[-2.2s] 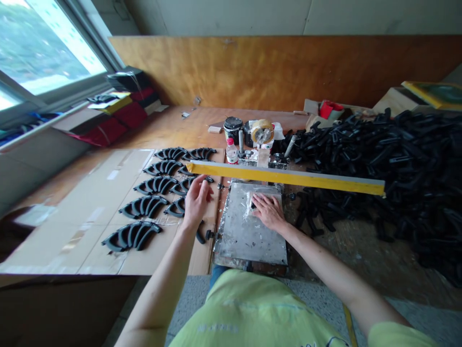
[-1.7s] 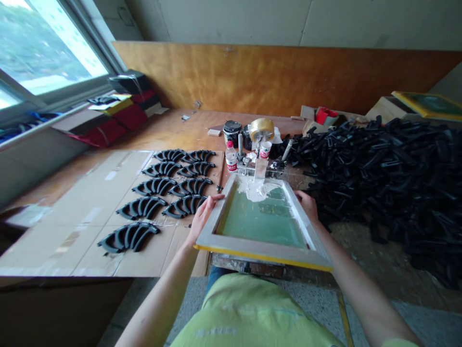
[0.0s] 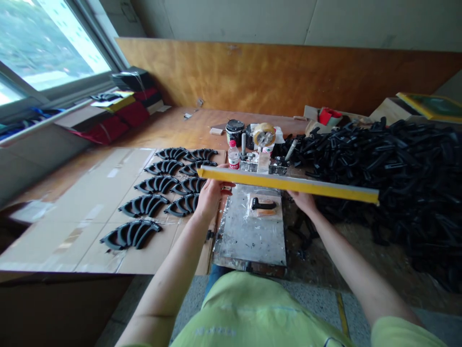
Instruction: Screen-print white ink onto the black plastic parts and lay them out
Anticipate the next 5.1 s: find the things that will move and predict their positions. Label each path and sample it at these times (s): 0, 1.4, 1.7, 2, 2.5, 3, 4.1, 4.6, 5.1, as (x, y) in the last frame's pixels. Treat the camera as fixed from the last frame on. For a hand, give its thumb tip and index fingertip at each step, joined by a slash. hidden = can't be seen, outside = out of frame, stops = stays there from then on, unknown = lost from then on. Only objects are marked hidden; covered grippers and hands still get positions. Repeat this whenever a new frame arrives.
yellow-edged printing screen frame: (276, 180) (275, 174) (262, 217) (258, 224) (258, 224) (259, 225) (276, 177) (276, 177) (262, 218)
small ink-covered squeegee: (263, 162) (263, 162) (263, 162) (261, 179) (258, 202) (260, 179) (263, 160) stops
curved black plastic part: hidden (264, 207) hidden hidden hidden hidden (182, 248) (188, 239) (188, 239)
left hand: (218, 171)/(228, 170) (215, 166)/(228, 176) (217, 199)/(227, 198) (229, 220)/(225, 210) (228, 220)/(227, 212) (226, 215)/(226, 207) (182, 243)/(186, 259) (203, 198)/(206, 203) (220, 197)/(228, 199)
right hand: (287, 190)/(287, 187) (268, 209)/(259, 204) (294, 190)/(289, 185) (262, 183)/(261, 177) (266, 206)/(261, 208) (262, 183)/(258, 170) (304, 208)/(296, 207) (271, 209)/(265, 206) (295, 191)/(289, 186)

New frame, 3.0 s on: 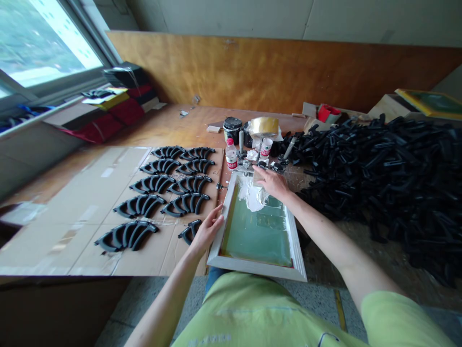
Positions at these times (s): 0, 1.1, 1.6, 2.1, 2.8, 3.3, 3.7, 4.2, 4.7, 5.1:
yellow-edged printing screen frame: (258, 225) (274, 176) (274, 176) (261, 218) (256, 222) (257, 224) (269, 202) (278, 176) stops
small ink-covered squeegee: (258, 178) (261, 158) (261, 158) (261, 158) (255, 203) (255, 199) (263, 163) stops
curved black plastic part: hidden (178, 250) (181, 242) stops
curved black plastic part: hidden hidden (264, 205) hidden hidden hidden hidden (236, 224) (169, 253) (172, 248)
left hand: (224, 216)/(223, 207) (179, 244)/(184, 261) (199, 198)/(202, 203) (216, 198)/(225, 199) (227, 220)/(224, 212) (227, 219)/(224, 210) (211, 182)/(221, 182) (241, 221)/(248, 227) (182, 248)/(182, 260) (197, 200)/(197, 209)
right hand: (260, 182)/(256, 169) (302, 207)/(295, 206) (270, 208)/(263, 205) (294, 189)/(288, 185) (266, 209)/(261, 211) (259, 202)/(254, 198) (294, 173)/(292, 172) (248, 230)/(245, 226) (293, 220)/(295, 229) (269, 208)/(263, 204)

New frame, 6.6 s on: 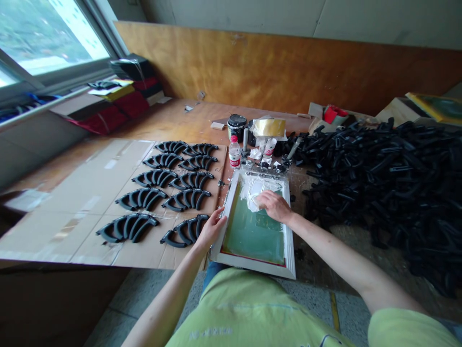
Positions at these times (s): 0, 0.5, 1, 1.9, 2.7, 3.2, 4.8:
yellow-edged printing screen frame: (256, 222) (260, 225) (286, 172) stops
small ink-covered squeegee: (257, 199) (265, 155) stops
flat cardboard sheet: (121, 202) (121, 202) (121, 202) (121, 202) (121, 202) (121, 202) (29, 213)
curved black plastic part: (200, 224) (200, 224) (200, 224) (200, 224) (197, 222) (190, 218) (180, 217)
curved black plastic part: (191, 229) (191, 229) (191, 229) (191, 229) (190, 228) (183, 221) (172, 219)
curved black plastic part: (181, 234) (181, 234) (181, 234) (181, 234) (177, 232) (170, 224) (164, 222)
curved black plastic part: (170, 241) (170, 241) (170, 241) (170, 241) (162, 237) (156, 228) (156, 227)
curved black plastic part: hidden hidden (261, 202) (165, 247) (164, 244) (158, 236) (149, 234)
curved black plastic part: hidden hidden hidden (293, 202) (263, 203) stops
left hand: (227, 216)/(225, 209) (221, 204)/(226, 200) (232, 184)/(237, 185) (173, 244)/(174, 256) (189, 244)/(183, 235) (185, 235)/(181, 226) outside
right hand: (265, 204)/(259, 203) (270, 170)/(269, 157) (267, 208)/(266, 204) (292, 206)/(292, 200) (192, 236)/(196, 232) (181, 233)/(190, 228) (178, 253)/(162, 254)

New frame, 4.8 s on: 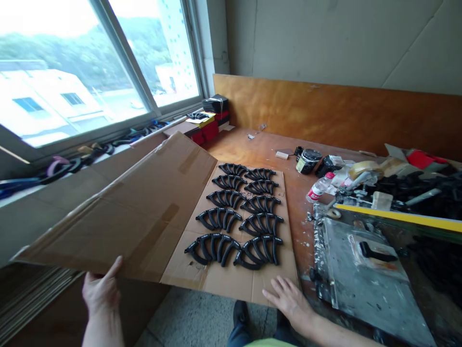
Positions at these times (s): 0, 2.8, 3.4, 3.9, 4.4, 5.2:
yellow-edged printing screen frame: (401, 218) (401, 218) (401, 218) (401, 218) (389, 266) (369, 276)
small ink-covered squeegee: (381, 201) (381, 201) (381, 201) (381, 201) (381, 201) (373, 242)
flat cardboard sheet: (189, 227) (221, 212) (226, 217) stops
curved black plastic part: (376, 254) (376, 254) (378, 254) (395, 258) hidden hidden
left hand: (124, 256)/(108, 258) (220, 284)/(219, 283) (274, 298)/(268, 301) (319, 258)/(305, 250) (383, 243)/(371, 242) (349, 263)/(331, 251)

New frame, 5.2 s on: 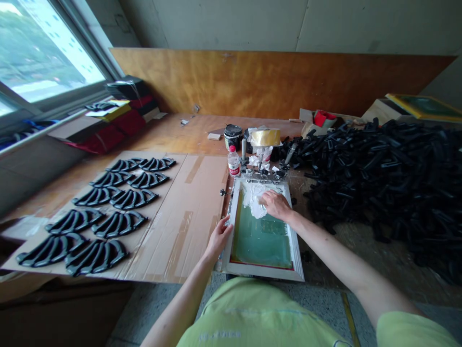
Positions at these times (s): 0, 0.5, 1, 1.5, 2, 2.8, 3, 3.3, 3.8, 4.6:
yellow-edged printing screen frame: (263, 228) (263, 229) (276, 206) (279, 185) (279, 185) (279, 185) (279, 185) (279, 185) (273, 216) (262, 228)
small ink-covered squeegee: (260, 200) (261, 211) (265, 168) (265, 168) (265, 168) (265, 168) (265, 168) (265, 168) (265, 168) (264, 207)
curved black plastic part: hidden hidden hidden (242, 224) (200, 228) (201, 227) (202, 227) stops
left hand: (232, 225)/(230, 218) (233, 224)/(230, 217) (219, 189)/(229, 188) (251, 222)/(256, 228) (198, 241)/(202, 233) (203, 238)/(204, 233) (202, 235)/(200, 236) (210, 202)/(211, 206) (221, 201)/(229, 198) (233, 223)/(231, 217)
right hand: (268, 203)/(264, 203) (268, 213)/(262, 213) (293, 176)/(292, 172) (256, 228)/(254, 226) (352, 205)/(362, 206) (317, 219)/(313, 215) (313, 210)/(312, 204) (267, 212)/(262, 210) (296, 195)/(290, 189) (270, 213)/(267, 214)

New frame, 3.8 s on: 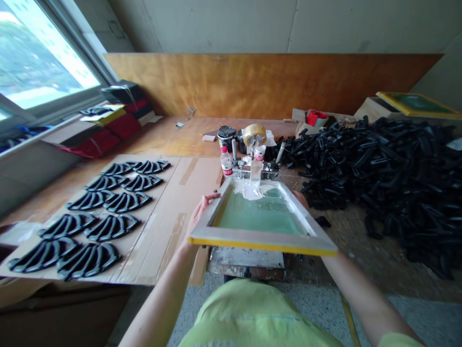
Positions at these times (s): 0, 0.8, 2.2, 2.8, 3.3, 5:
yellow-edged printing screen frame: (258, 214) (253, 227) (261, 184) (261, 184) (257, 218) (269, 184)
small ink-covered squeegee: (256, 171) (254, 206) (255, 167) stops
curved black plastic part: hidden hidden (203, 221) (189, 228) stops
curved black plastic part: hidden hidden hidden (267, 205) hidden (257, 208)
left hand: (208, 200)/(218, 198) (224, 223)/(223, 217) (203, 223)/(208, 236) unknown
right hand: (287, 194)/(281, 188) (260, 211)/(258, 213) (283, 209)/(280, 211) (273, 209)/(269, 204) unknown

